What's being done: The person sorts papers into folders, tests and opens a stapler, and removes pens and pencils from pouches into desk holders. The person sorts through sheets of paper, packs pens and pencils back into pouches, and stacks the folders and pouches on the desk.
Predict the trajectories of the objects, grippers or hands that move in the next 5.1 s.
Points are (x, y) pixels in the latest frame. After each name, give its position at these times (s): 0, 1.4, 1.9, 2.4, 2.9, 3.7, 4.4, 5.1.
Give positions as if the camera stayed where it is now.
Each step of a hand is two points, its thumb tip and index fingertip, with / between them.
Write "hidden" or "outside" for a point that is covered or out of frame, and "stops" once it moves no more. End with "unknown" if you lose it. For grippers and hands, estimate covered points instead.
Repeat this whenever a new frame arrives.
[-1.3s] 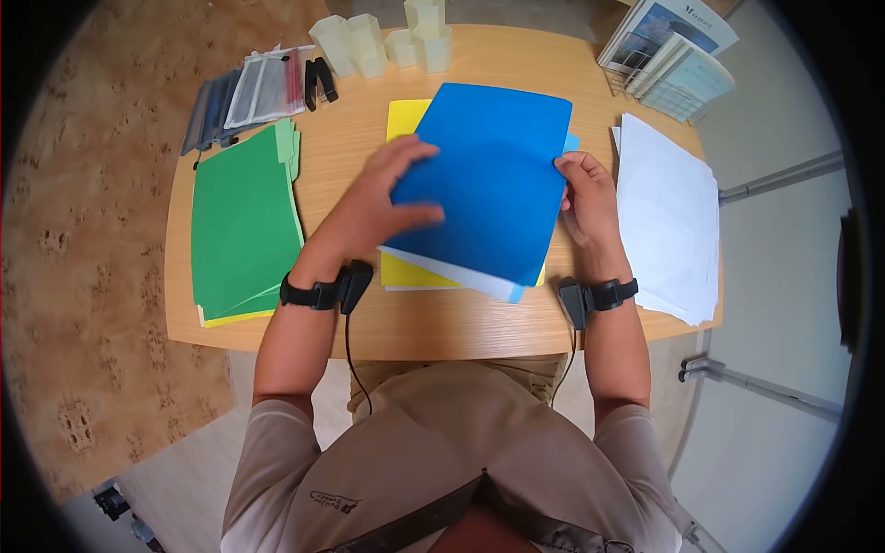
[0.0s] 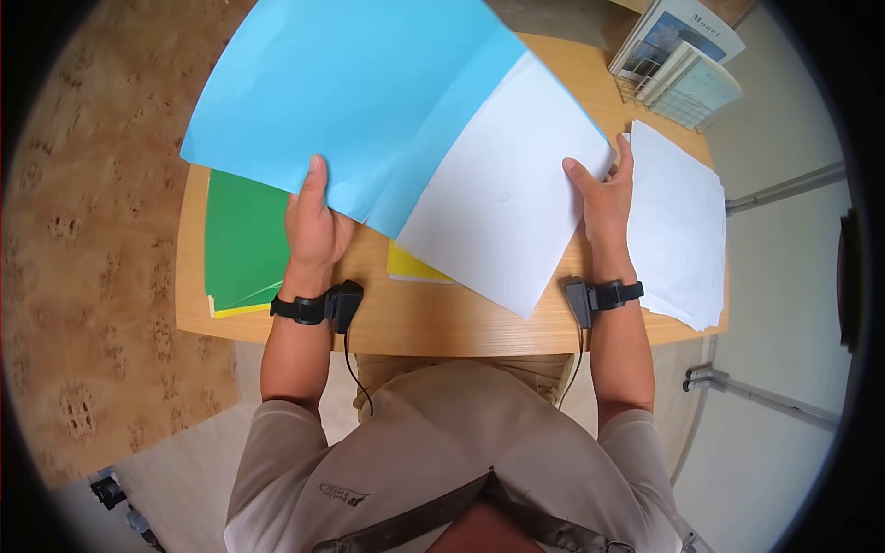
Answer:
blue folder: (401, 118) (254, 200) (268, 208) stops
yellow folder: (411, 263) (411, 263) (411, 263) (411, 263) (484, 195) (484, 182) (478, 165) (438, 118)
white paper sheets: (505, 187) (493, 201) (520, 193) (664, 220) (673, 224) stops
left hand: (313, 156)/(334, 131) (324, 254)/(308, 209) (471, 179)/(474, 164) (432, 231)/(425, 169) (428, 218)/(418, 153) (409, 194)/(413, 170) (414, 177)/(415, 147) (413, 174)/(419, 159)
right hand: (568, 161)/(609, 142) (560, 170)/(564, 129) (587, 211)/(619, 163) (702, 235)/(720, 212) (541, 222)/(551, 181) (528, 175)/(520, 163) (529, 175)/(510, 150) (526, 167)/(525, 137)

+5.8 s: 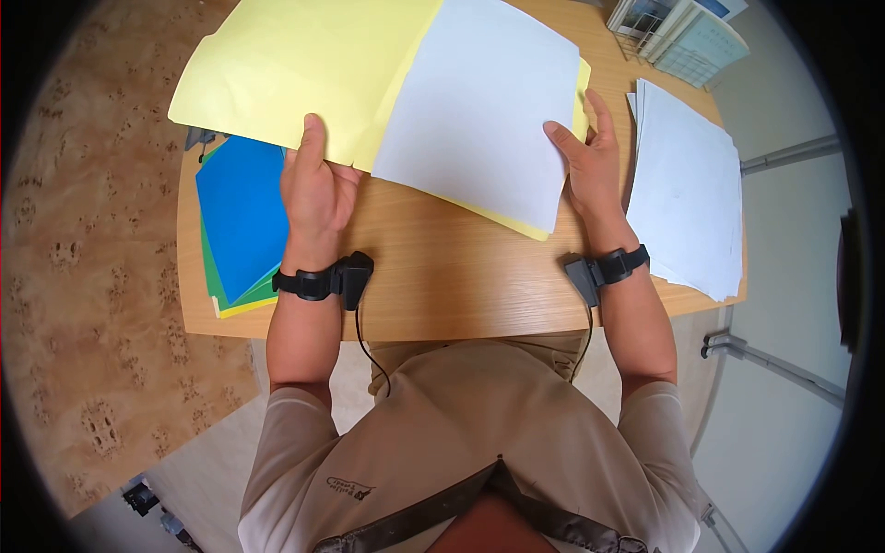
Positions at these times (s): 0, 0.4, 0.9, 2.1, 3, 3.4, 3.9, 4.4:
yellow folder: (380, 97) (394, 101) (385, 99) (257, 191) (260, 201) stops
white paper sheets: (481, 118) (485, 119) (523, 93) (504, 105) (692, 147) (684, 169) (691, 182) (691, 182)
left hand: (308, 113)/(325, 89) (359, 124)/(358, 109) (343, 124)/(354, 112) (258, 220)/(263, 201) (379, 118)/(391, 122) (383, 119)/(394, 125) (387, 104)/(402, 106) (411, 57)/(426, 59)
right hand: (549, 124)/(580, 94) (548, 126)/(579, 95) (571, 120)/(564, 102) (555, 124)/(539, 115) (731, 174)/(725, 163) (719, 187)/(726, 180) (595, 185)/(583, 173) (400, 244)/(403, 222)

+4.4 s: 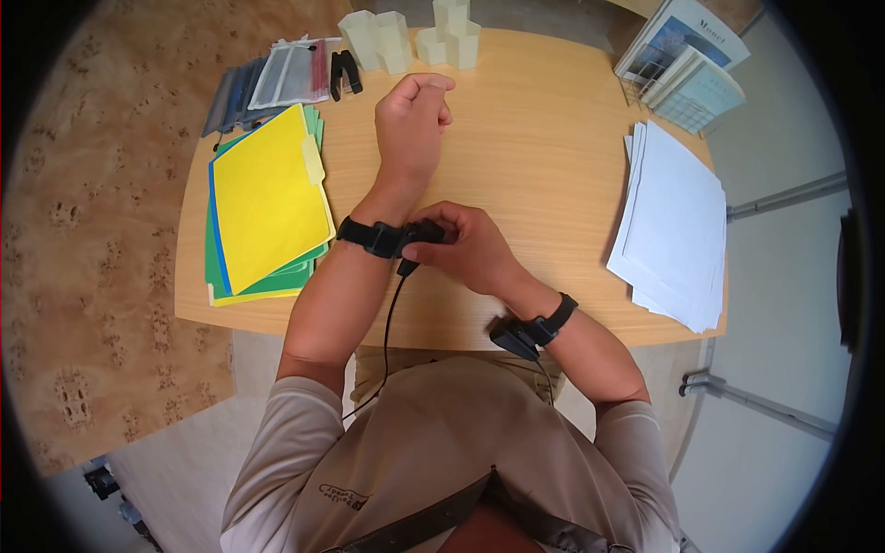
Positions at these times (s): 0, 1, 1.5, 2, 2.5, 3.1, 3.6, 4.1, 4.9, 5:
yellow folder: (271, 198) (271, 198) (271, 198) (271, 198) (271, 198) (271, 198) (264, 211) (295, 109) (471, 131) (473, 137)
stack of colored folders: (272, 283) (272, 283) (272, 283) (272, 283) (272, 283) (272, 283) (252, 228) (267, 129) (472, 103) (475, 110)
left hand: (439, 82)/(452, 86) (556, 259)/(553, 239) (553, 277)/(551, 253) (526, 238)/(524, 230) (486, 199)/(487, 205) (215, 205)/(196, 210) (228, 240)/(228, 235) (228, 190)/(220, 148) (389, 138)/(390, 119) (388, 144)/(391, 124)
right hand: (406, 252)/(410, 233) (566, 106)/(557, 102) (563, 103)/(553, 101) (544, 119)/(534, 121) (495, 157)/(488, 160) (365, 206)/(356, 183) (319, 249)/(324, 218) (378, 141)/(380, 122) (533, 163)/(538, 139) (535, 170)/(540, 140)

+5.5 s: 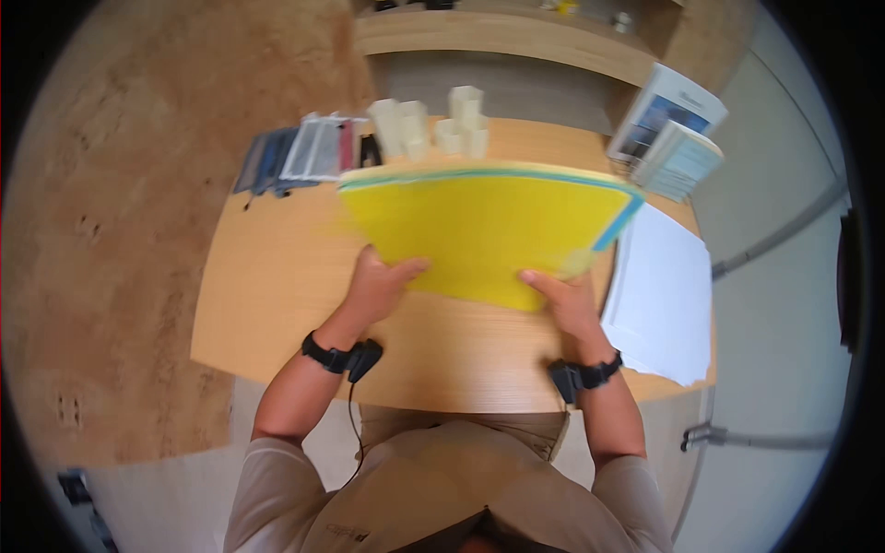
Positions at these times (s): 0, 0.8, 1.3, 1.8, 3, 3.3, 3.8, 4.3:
yellow folder: (484, 235) (262, 289) stops
stack of colored folders: (487, 228) (265, 292) stops
stack of white paper: (662, 296) (662, 296) (662, 296) (656, 296) (568, 288) (567, 279) (570, 252) (540, 217)
left hand: (423, 259)/(425, 240) (227, 287)/(224, 275) (387, 271)/(385, 246) (591, 308)/(582, 277) (542, 271)/(543, 263) (544, 283)/(547, 247) (505, 288)/(517, 256) (491, 234)/(486, 194)
right hand: (525, 272)/(527, 250) (471, 293)/(460, 287) (582, 275)/(576, 260) (698, 310)/(714, 310) (607, 320)/(612, 317) (607, 320)/(619, 308) (617, 301)/(614, 266) (595, 249)/(605, 211)

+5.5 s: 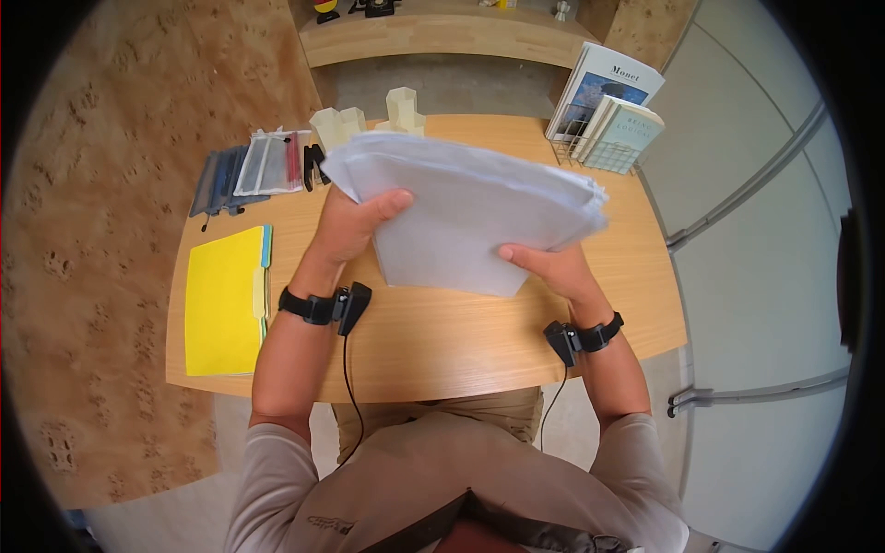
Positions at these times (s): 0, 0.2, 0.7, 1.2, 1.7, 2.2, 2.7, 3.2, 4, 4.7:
stack of white paper: (463, 210) (458, 216) (508, 168) (464, 216) (458, 240) (456, 239) (453, 240) (460, 231) (481, 228) (458, 254)
left hand: (408, 189)/(398, 152) (400, 200)/(399, 165) (420, 260)/(435, 233) (370, 232)/(368, 205) (379, 234)/(378, 216) (381, 233)/(376, 205) (386, 242)/(382, 211) (381, 246)/(389, 224) (404, 243)/(422, 248) (421, 263)/(426, 247)
right hand: (508, 247)/(514, 199) (500, 247)/(504, 203) (556, 195)/(552, 171) (559, 228)/(557, 204) (524, 261)/(527, 229) (516, 248)/(525, 212) (516, 247)/(520, 215) (603, 207)/(542, 199) (521, 239)/(512, 226) (501, 266)/(494, 236)

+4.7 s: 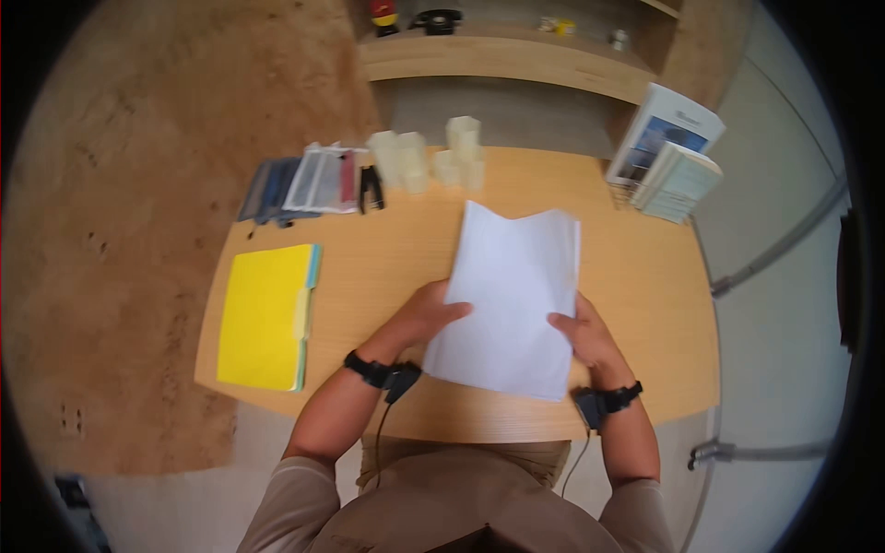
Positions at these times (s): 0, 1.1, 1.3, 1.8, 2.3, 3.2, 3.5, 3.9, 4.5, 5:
yellow folder: (265, 317) (271, 318) (279, 315) (384, 317) (424, 326) (434, 327) (434, 337) (458, 255) (617, 332) (638, 326)
stack of colored folders: (268, 317) (274, 318) (281, 314) (387, 317) (424, 326) (434, 327) (434, 337) (458, 255) (617, 332) (638, 326)
stack of white paper: (509, 300) (508, 306) (508, 306) (519, 293) (517, 295) (513, 297) (513, 299) (533, 284) (664, 315) (673, 313)
left hand: (471, 306)/(477, 288) (255, 315)/(228, 308) (258, 315)/(237, 311) (339, 303)/(342, 287) (441, 292)/(447, 275) (450, 284)/(457, 272) (464, 299)/(464, 272) (477, 288)/(475, 258) (632, 328)/(628, 309) (620, 332)/(614, 317)
right hand: (551, 316)/(547, 284) (556, 318)/(549, 291) (557, 318)/(550, 291) (565, 312)/(559, 283) (565, 312)/(558, 284) (561, 313)/(556, 285) (559, 314)/(553, 286) (579, 314)/(585, 270) (687, 338)/(692, 310) (701, 335)/(714, 304)

